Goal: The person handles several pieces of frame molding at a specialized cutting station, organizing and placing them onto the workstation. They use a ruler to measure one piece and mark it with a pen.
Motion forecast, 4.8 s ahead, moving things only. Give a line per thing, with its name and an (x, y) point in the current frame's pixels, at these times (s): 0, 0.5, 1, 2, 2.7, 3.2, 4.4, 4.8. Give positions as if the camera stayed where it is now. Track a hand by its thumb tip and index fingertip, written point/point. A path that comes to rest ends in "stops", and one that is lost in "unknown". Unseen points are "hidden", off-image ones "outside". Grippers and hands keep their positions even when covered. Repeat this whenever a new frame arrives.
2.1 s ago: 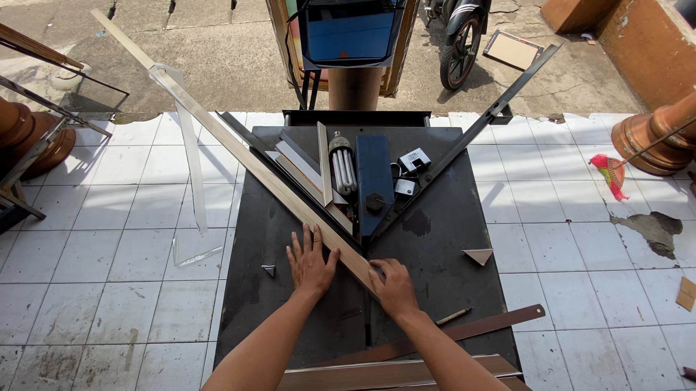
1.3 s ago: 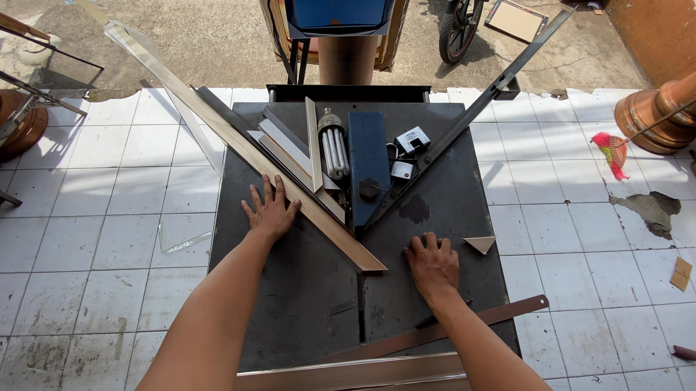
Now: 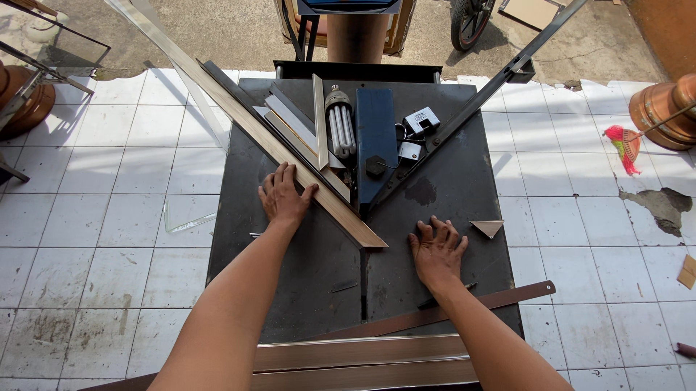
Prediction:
long wood-grain frame molding: (237, 113) (235, 114) (236, 111) (232, 108) (215, 99) (236, 110) (247, 105) (245, 120)
left hand: (313, 185)/(294, 165) (324, 199)/(294, 166) (326, 200)/(295, 166) (327, 202)/(297, 166) (330, 202)/(294, 166) (327, 201)/(296, 166) (328, 184)/(297, 151) (326, 198)/(296, 164)
right hand: (411, 236)/(421, 229) (410, 236)/(420, 230) (411, 236)/(419, 217) (411, 238)/(417, 218) (388, 223)/(407, 216) (402, 233)/(416, 221) (402, 220)/(412, 205) (371, 245)/(379, 236)

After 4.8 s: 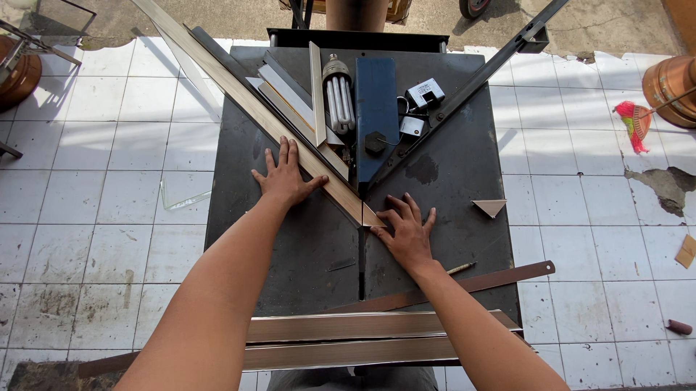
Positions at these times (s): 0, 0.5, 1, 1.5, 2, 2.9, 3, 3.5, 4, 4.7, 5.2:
long wood-grain frame molding: (237, 93) (235, 93) (235, 91) (240, 53) (231, 89) (229, 98) (233, 106) (224, 139) (215, 205) (235, 253) (236, 262)
small triangular molding offcut: (372, 218) (442, 183) (440, 211) stops
left hand: (324, 177)/(293, 141) (325, 180)/(294, 143) (325, 177)/(295, 140) (327, 136)/(296, 104) (326, 176)/(295, 142) (317, 202)/(295, 157) (310, 219)/(301, 159) (273, 168)/(286, 154) (285, 210)/(306, 187) (323, 235)/(324, 211) (326, 235)/(322, 211)
right hand: (371, 225)/(379, 217) (413, 211)/(430, 192) (411, 212)/(422, 194) (404, 170)/(417, 151) (407, 212)/(420, 192) (341, 225)/(340, 223) (352, 242)/(350, 237) (469, 263)/(456, 258) (519, 203)/(516, 208) (500, 180)/(535, 184) (397, 213)/(413, 196)

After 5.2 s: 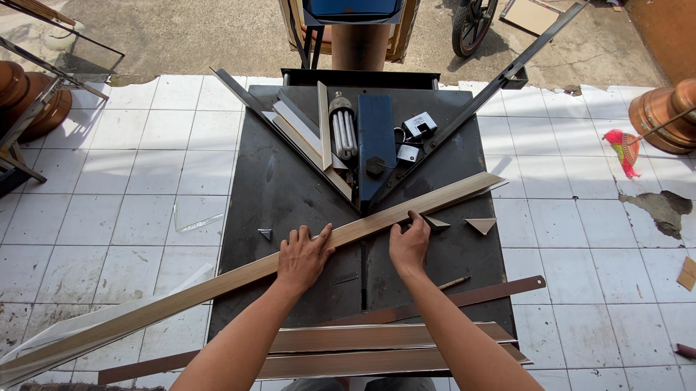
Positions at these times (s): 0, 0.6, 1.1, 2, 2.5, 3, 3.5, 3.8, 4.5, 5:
long wood-grain frame molding: (250, 273) (247, 275) (234, 296) (246, 308) (248, 308) (249, 311) (249, 314) (254, 314) (259, 313) (310, 276)
short mitered molding piece: (368, 337) (368, 337) (368, 337) (368, 337) (357, 348) (362, 324) (400, 317) (438, 308) (426, 314) (426, 314)
short mitered molding piece: (374, 362) (374, 362) (374, 362) (374, 362) (366, 371) (375, 341) (415, 337) (450, 329) (443, 332) (443, 332)
long brown metal ruler: (364, 318) (364, 318) (364, 318) (364, 318) (364, 318) (364, 318) (526, 274) outside (547, 256) (547, 256)
left hand: (332, 249)/(329, 227) (317, 258)/(316, 239) (309, 265)/(312, 251) (316, 268)/(319, 253) (318, 268)/(321, 252) (318, 269)/(323, 256) (321, 272)/(324, 259) (324, 276)/(327, 261) (324, 277)/(326, 260) (323, 275)/(321, 260)
right hand: (397, 229)/(411, 214) (377, 232)/(396, 212) (378, 228)/(396, 207) (386, 223)/(397, 200) outside/(317, 342) (367, 361)/(328, 334) (415, 355)/(374, 330) (445, 348)/(404, 323) (375, 229)/(393, 213) (385, 226)/(396, 202)

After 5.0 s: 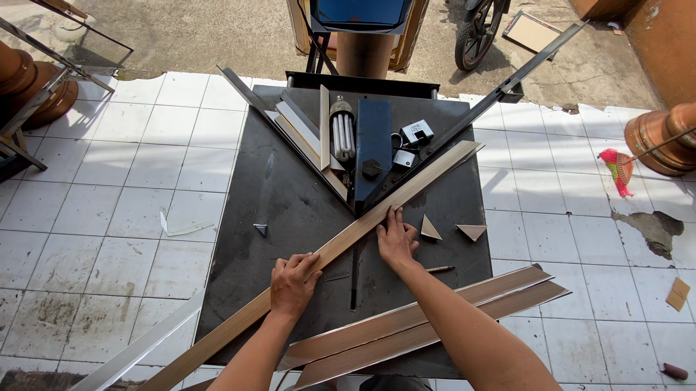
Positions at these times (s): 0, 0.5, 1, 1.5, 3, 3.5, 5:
long wood-grain frame molding: (304, 272) (315, 265) (323, 258) (332, 254) (350, 239) (352, 237) (399, 202)
left hand: (317, 271)/(317, 256) (314, 279)/(313, 259) (320, 273)/(319, 257) (327, 270)/(327, 255) (345, 256)/(343, 247) (339, 257)/(338, 254) (339, 263)/(339, 251)
right hand: (381, 227)/(393, 205) (388, 208)/(399, 191) (395, 209)/(413, 189) (398, 214)/(412, 195) (411, 217)/(404, 194) (413, 217)/(412, 191) (415, 194)/(432, 176)

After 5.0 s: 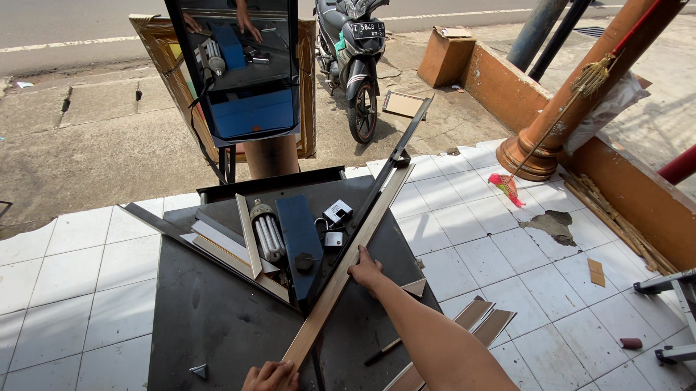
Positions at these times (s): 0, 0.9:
right hand: (351, 268)/(361, 245) (359, 252)/(375, 237)

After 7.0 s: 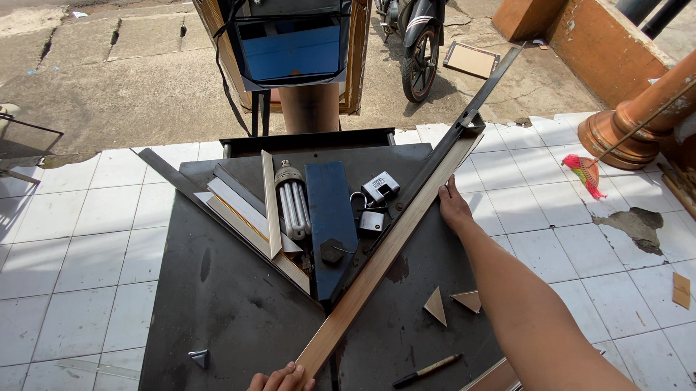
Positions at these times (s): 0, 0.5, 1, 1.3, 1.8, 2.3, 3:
long wood-grain frame molding: (368, 280) (353, 298) (350, 306) (339, 318) (335, 326) (335, 318) (332, 298)
left hand: (310, 373)/(299, 367) (311, 374)/(302, 366) (307, 379)/(300, 375) (303, 387)/(297, 373) outside/(293, 386) outside/(295, 380) (295, 365)/(294, 355)
right hand: (441, 184)/(452, 174) (442, 182)/(455, 173) (362, 305)/(355, 292) (370, 313)/(351, 297) (371, 309)/(352, 298) (376, 299)/(352, 294) (354, 281)/(354, 278)

